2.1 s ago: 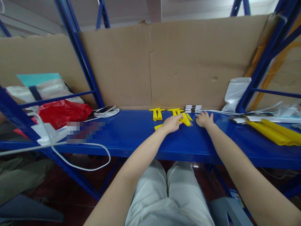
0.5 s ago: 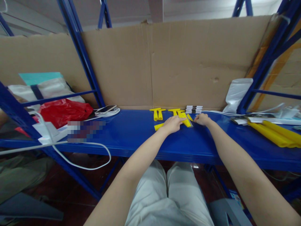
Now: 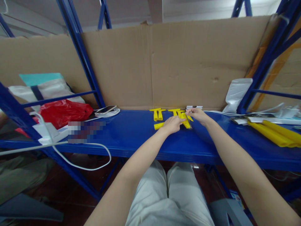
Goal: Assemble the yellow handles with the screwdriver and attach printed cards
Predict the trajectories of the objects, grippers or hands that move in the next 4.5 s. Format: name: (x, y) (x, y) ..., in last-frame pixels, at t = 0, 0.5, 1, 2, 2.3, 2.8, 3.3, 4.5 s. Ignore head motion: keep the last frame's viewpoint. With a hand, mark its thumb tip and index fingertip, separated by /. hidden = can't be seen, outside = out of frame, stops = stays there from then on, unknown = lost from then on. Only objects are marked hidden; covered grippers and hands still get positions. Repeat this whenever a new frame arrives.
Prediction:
yellow scraper with long handle: (172, 123) (172, 124) (172, 123) (170, 123) (169, 122) (169, 121) (169, 121) (164, 115)
left hand: (181, 123)/(185, 121) (181, 122)/(186, 120) (181, 122)/(186, 120) (177, 121)/(180, 112) (176, 121)/(179, 113) (175, 119)/(178, 111) (177, 120)/(180, 112) (169, 109)/(171, 106)
right hand: (185, 114)/(186, 114) (184, 114)/(185, 114) (183, 115)/(184, 115) (179, 116)/(183, 118) (185, 113)/(184, 116) (202, 118)/(198, 116) (200, 119)/(197, 119) (199, 117)/(198, 118)

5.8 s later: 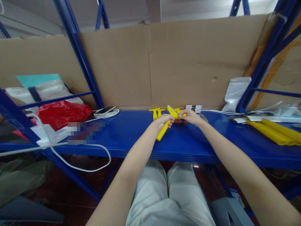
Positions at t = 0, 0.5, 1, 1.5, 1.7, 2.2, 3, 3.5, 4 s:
red and black screwdriver: (178, 122) (178, 122) (179, 121) (181, 117) (185, 113) (195, 107) (193, 106) (190, 106) (189, 107)
left hand: (174, 120)/(174, 117) (174, 119)/(175, 117) (172, 118)/(172, 116) (171, 117)/(170, 115) (171, 117)/(170, 115) (169, 118)/(168, 116) stops
right hand: (179, 116)/(180, 117) (178, 115)/(179, 113) (180, 122)/(183, 121) (183, 114)/(187, 118) (188, 106)/(193, 110) (204, 94)/(205, 99) (203, 94)/(203, 99) (199, 96)/(199, 98) (196, 97)/(199, 98)

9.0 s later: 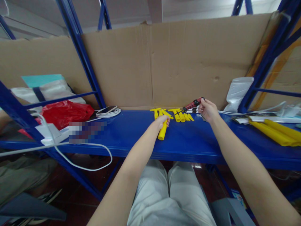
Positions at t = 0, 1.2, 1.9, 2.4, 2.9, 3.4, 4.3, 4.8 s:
red and black screwdriver: (191, 105) (192, 108) (192, 109) (193, 111) (178, 123) stops
right hand: (198, 96)/(201, 101) (197, 97)/(205, 104) (201, 97)/(207, 103) (198, 100)/(205, 104) (181, 121)/(186, 121) (199, 116)/(197, 116) stops

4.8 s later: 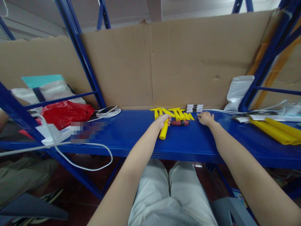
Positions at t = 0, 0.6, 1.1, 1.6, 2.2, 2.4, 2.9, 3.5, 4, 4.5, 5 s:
yellow scraper with long handle: (166, 124) (166, 124) (170, 123) (172, 124) (172, 124) (172, 124) (172, 124) (171, 123) stops
left hand: (171, 118)/(170, 116) (172, 117)/(171, 116) (175, 119)/(177, 108) (177, 120)/(180, 110) (177, 121)/(180, 110) (177, 120)/(180, 110) (177, 120)/(179, 110) (176, 118)/(177, 109) (174, 121)/(180, 112) (172, 121)/(177, 110) (178, 121)/(179, 108)
right hand: (198, 116)/(195, 116) (198, 119)/(198, 121) (193, 112)/(192, 113) (182, 113)/(184, 114) (182, 113)/(183, 115) (181, 113)/(184, 114) (181, 113)/(183, 111) (181, 111)/(184, 113) (180, 111)/(184, 114) (192, 111)/(188, 111) (203, 118)/(199, 114)

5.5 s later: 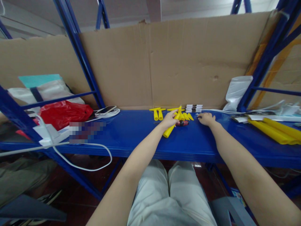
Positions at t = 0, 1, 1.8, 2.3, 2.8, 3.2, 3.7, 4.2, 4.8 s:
yellow scraper with long handle: (172, 123) (173, 124) (174, 123) (174, 124) (173, 123) (173, 122) (174, 122) (167, 120) (167, 120)
left hand: (179, 122)/(178, 109) (179, 122)/(177, 110) (180, 120)/(180, 110) (180, 121)/(180, 110) (180, 121)/(180, 109) (180, 120)/(181, 109) (181, 120)/(181, 108) (169, 114)/(165, 105) (169, 115)/(165, 107)
right hand: (198, 118)/(196, 117) (197, 118)/(195, 120) (181, 109)/(183, 111) (180, 109)/(182, 108) (180, 109)/(183, 106) (180, 109)/(182, 108) (180, 109)/(181, 110) (177, 119)/(178, 118) (177, 126)/(181, 126)

